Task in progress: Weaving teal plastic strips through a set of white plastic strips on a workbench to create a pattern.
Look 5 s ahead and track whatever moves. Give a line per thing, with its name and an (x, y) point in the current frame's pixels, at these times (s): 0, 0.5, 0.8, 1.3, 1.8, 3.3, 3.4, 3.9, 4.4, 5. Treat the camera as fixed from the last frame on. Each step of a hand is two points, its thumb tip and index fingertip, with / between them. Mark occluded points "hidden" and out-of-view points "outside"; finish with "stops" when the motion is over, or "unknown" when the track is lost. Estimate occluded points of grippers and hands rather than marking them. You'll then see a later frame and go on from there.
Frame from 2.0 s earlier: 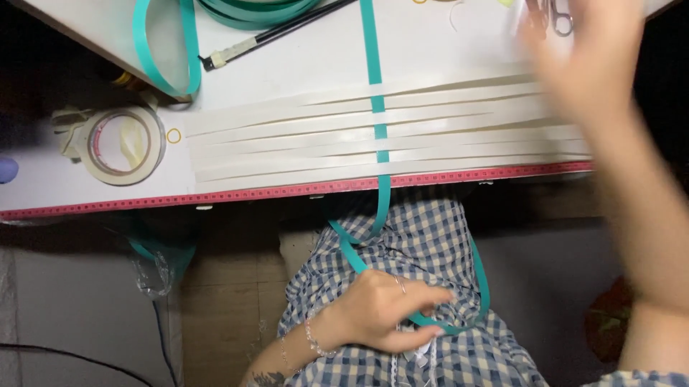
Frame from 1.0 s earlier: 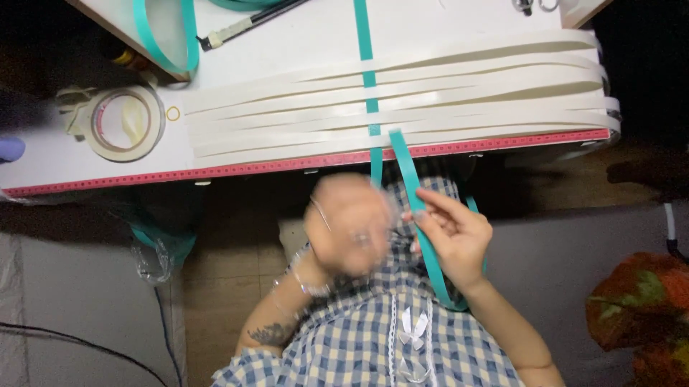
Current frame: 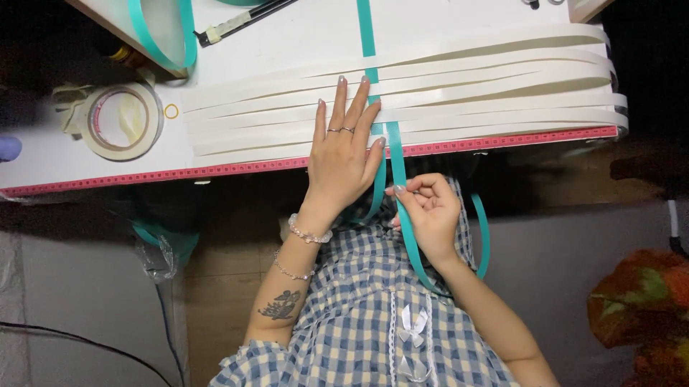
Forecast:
teal plastic strip: (411, 245) (411, 240) (411, 233) (408, 225) (403, 220) (397, 202) (397, 201) (397, 184) (396, 170) (406, 162)
left hand: (382, 137)/(379, 103) (379, 137)/(383, 111) (369, 134)/(380, 106) (357, 125)/(374, 110) (370, 112)/(372, 76) (364, 78)/(396, 86) (368, 79)/(392, 83) (359, 68)/(384, 68) (362, 58)/(387, 48) (361, 59)/(380, 59)
right hand: (399, 188)/(409, 188) (399, 181)/(411, 183) (398, 178)/(411, 181) (395, 172)/(407, 176) (393, 166)/(404, 168) (396, 168)/(405, 169) (395, 168)/(405, 169) (392, 152)/(401, 155) (391, 148)/(403, 148) (402, 148)/(414, 156)

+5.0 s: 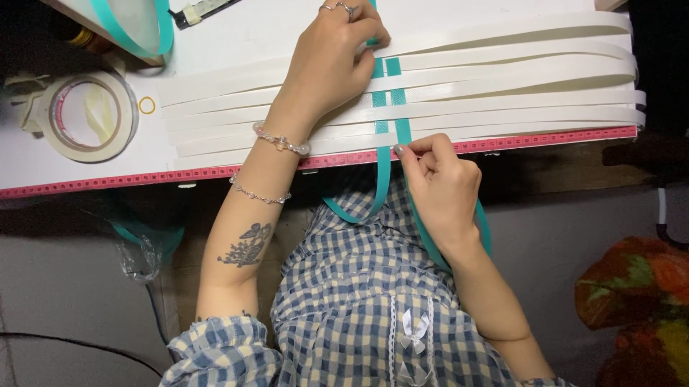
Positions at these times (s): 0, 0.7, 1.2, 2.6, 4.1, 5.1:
teal plastic strip: (406, 161) (405, 159) (404, 150) (396, 126) (404, 158) (393, 170)
left hand: (358, 48)/(379, 48) (370, 62)/(402, 70) (372, 63)/(407, 61) (389, 105)/(390, 63) (399, 113)/(395, 55) (416, 133)/(396, 53)
right hand: (402, 146)/(414, 155) (400, 148)/(409, 150) (397, 147)/(406, 147) (387, 122)/(396, 121) (413, 200)/(396, 204) (395, 198)/(376, 218)

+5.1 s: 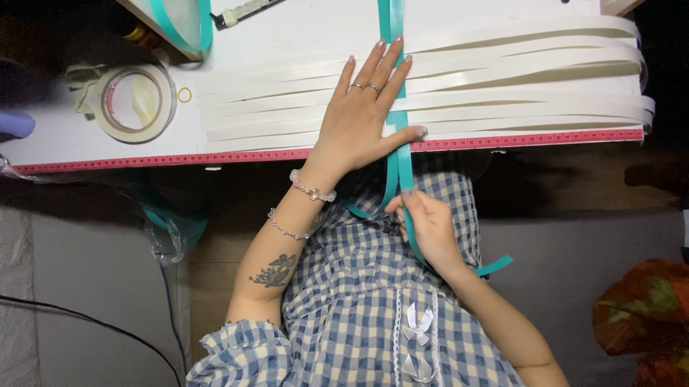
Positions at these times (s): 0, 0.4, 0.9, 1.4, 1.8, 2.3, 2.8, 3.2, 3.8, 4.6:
left hand: (427, 131)/(411, 57) (432, 143)/(413, 58) (433, 148)/(414, 57) (434, 156)/(414, 58) (432, 153)/(412, 53) (446, 155)/(423, 52) (425, 163)/(399, 70) (234, 211)/(219, 193) (175, 234)/(174, 226) (166, 211)/(164, 212)
right hand: (405, 193)/(386, 212) (415, 221)/(409, 232) (415, 229)/(405, 240) (408, 218)/(405, 222) (400, 269)/(391, 254) (465, 180)/(468, 144) (396, 159)/(394, 117) (400, 149)/(398, 116) (415, 148)/(406, 122) (415, 149)/(409, 121)

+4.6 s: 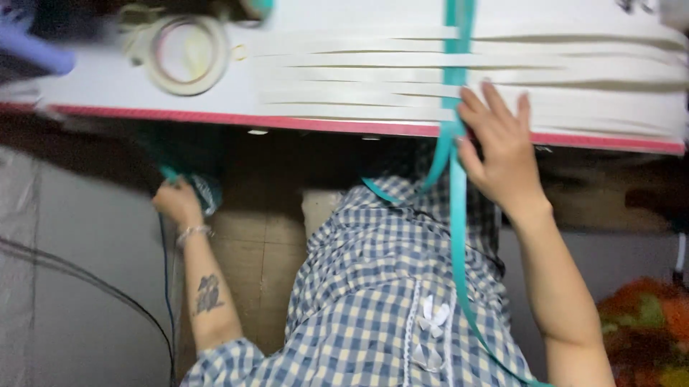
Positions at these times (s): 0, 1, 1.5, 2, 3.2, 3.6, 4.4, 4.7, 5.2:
teal plastic strip: (170, 174) (61, 205) (194, 221) (362, 241) (436, 116) (547, 185) (611, 192) (655, 197) (491, 227)
left hand: (182, 180)/(180, 180) (30, 299)/(5, 281) unknown
right hand: (459, 136)/(458, 107) (462, 124)/(461, 99) (454, 122)/(451, 101) (449, 126)/(450, 94) (446, 87)/(461, 90) outside unknown

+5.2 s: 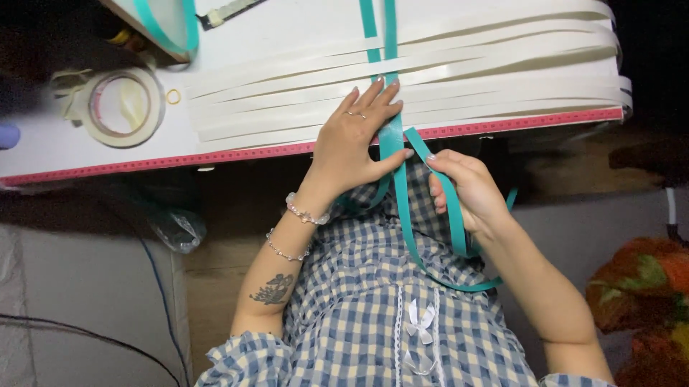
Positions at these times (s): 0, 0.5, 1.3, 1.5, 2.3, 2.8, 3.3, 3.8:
teal plastic strip: (458, 231) (438, 233) (436, 228) (441, 228) (446, 218) (445, 218) (456, 220) (452, 214)
right hand: (429, 158)/(427, 168) (419, 154)/(419, 162) (423, 155)/(420, 156) (426, 154)/(424, 155) (466, 143)/(466, 141) (428, 139)/(436, 139) (435, 139)/(441, 135) (441, 119)/(452, 120)

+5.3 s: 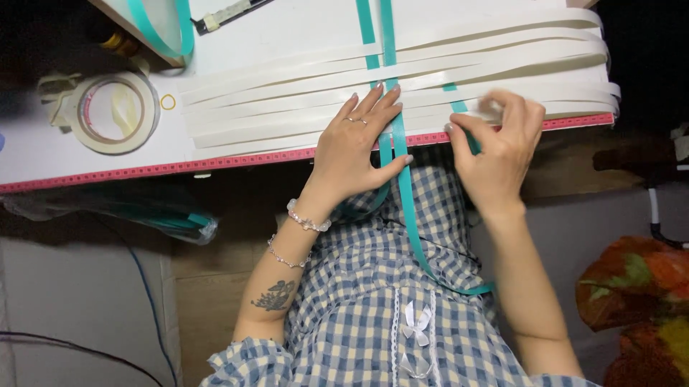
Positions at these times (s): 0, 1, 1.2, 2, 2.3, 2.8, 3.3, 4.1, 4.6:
teal plastic strip: (474, 145) (492, 168) (487, 164) (501, 153) (487, 155) (507, 136) (505, 137) (472, 145) (472, 146)
right hand: (449, 115)/(457, 114) (444, 117)/(457, 98) (439, 113)/(461, 95) (455, 95)/(452, 87) (468, 73)/(465, 53) (455, 61)/(455, 43) (456, 65)/(435, 52) (432, 79)/(432, 73) (443, 78)/(435, 53)

